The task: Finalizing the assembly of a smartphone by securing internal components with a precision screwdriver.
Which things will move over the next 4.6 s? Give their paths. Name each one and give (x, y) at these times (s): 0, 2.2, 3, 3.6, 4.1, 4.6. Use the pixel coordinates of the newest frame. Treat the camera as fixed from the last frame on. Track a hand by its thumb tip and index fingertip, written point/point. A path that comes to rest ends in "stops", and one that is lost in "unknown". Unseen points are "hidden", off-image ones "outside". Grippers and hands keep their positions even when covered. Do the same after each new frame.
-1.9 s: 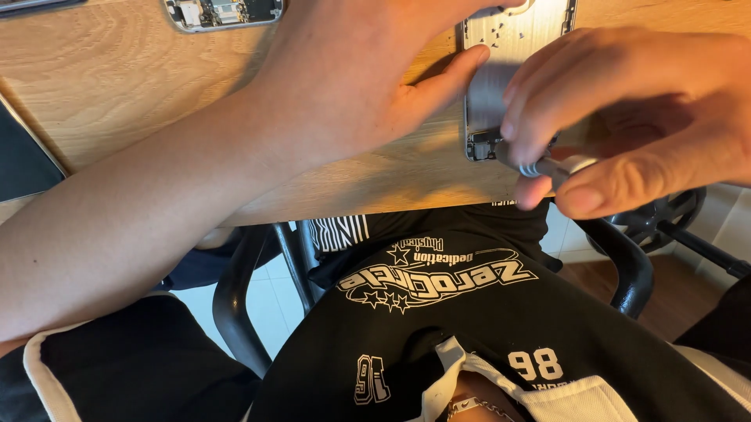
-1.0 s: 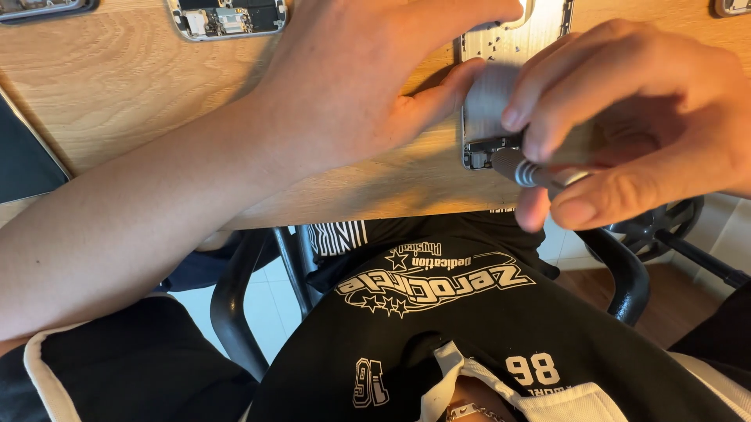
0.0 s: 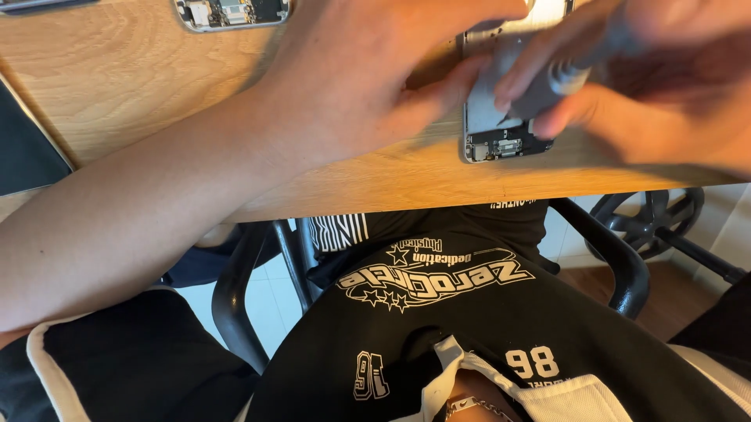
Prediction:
gray precision screwdriver: (566, 76) (548, 130) (542, 178) (534, 161) (530, 164) (523, 160)
left hand: (481, 71)/(492, 46) (481, 79)/(491, 62) (459, 157)/(473, 128) (467, 159)/(480, 125) (467, 160)/(480, 129) (480, 161)/(482, 137)
right hand: (537, 117)/(526, 108) (561, 160)/(544, 139) (582, 238)/(541, 150) (557, 211)/(553, 192) (567, 223)/(552, 194) (597, 181)/(574, 176)

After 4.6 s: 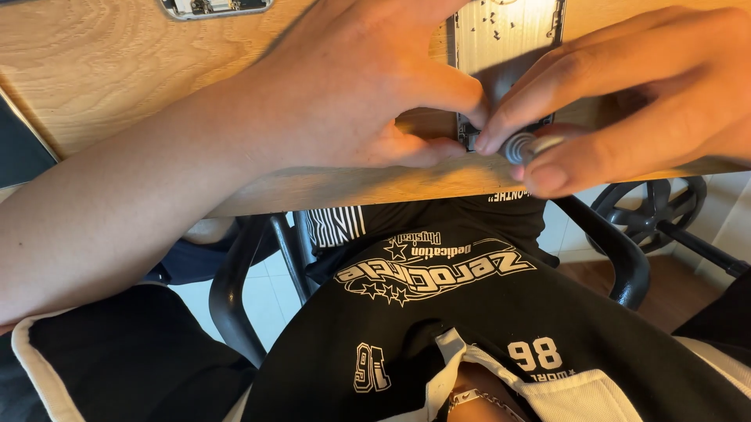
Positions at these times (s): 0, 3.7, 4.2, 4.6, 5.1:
gray precision screwdriver: (520, 148) (562, 140) (594, 80) outside (568, 126)
right hand: (596, 168)/(572, 164) (593, 177)/(598, 161) (561, 116)/(537, 101) (569, 23)/(571, 7) (566, 154)/(584, 133)

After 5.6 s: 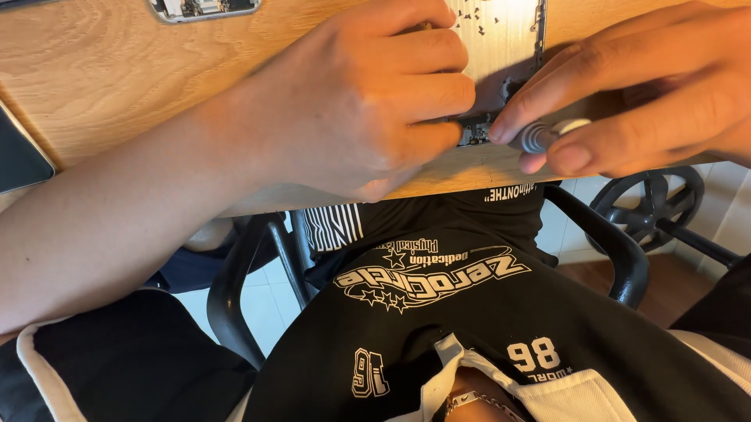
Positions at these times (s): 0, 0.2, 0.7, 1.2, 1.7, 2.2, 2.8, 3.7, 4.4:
gray precision screwdriver: (535, 138) (549, 160) (549, 154) (550, 149) (529, 123) (523, 128) (529, 154) (518, 162) (529, 145)
left hand: (445, 103)/(405, 129) (452, 104)/(403, 129) (463, 100)/(400, 126) (437, 87)/(389, 126) (468, 90)/(403, 122) (452, 79)/(403, 123) (417, 91)/(384, 127) (442, 95)/(406, 129) (457, 94)/(397, 125)
right hand: (535, 174)/(551, 161) (601, 213)/(549, 153) (584, 203)/(535, 115) (585, 185)/(537, 134) (573, 140)/(551, 132) (580, 155)/(541, 149) (581, 209)/(548, 141) (526, 184)/(528, 203) (568, 191)/(560, 168)

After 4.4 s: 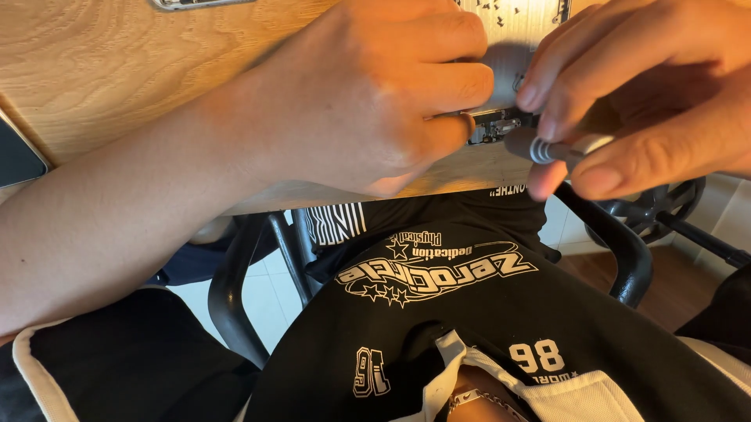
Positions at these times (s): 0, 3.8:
gray precision screwdriver: (542, 149) (558, 91)
left hand: (468, 94)/(405, 125) (457, 34)/(462, 33)
right hand: (581, 198)/(575, 175) (533, 141)/(484, 116)

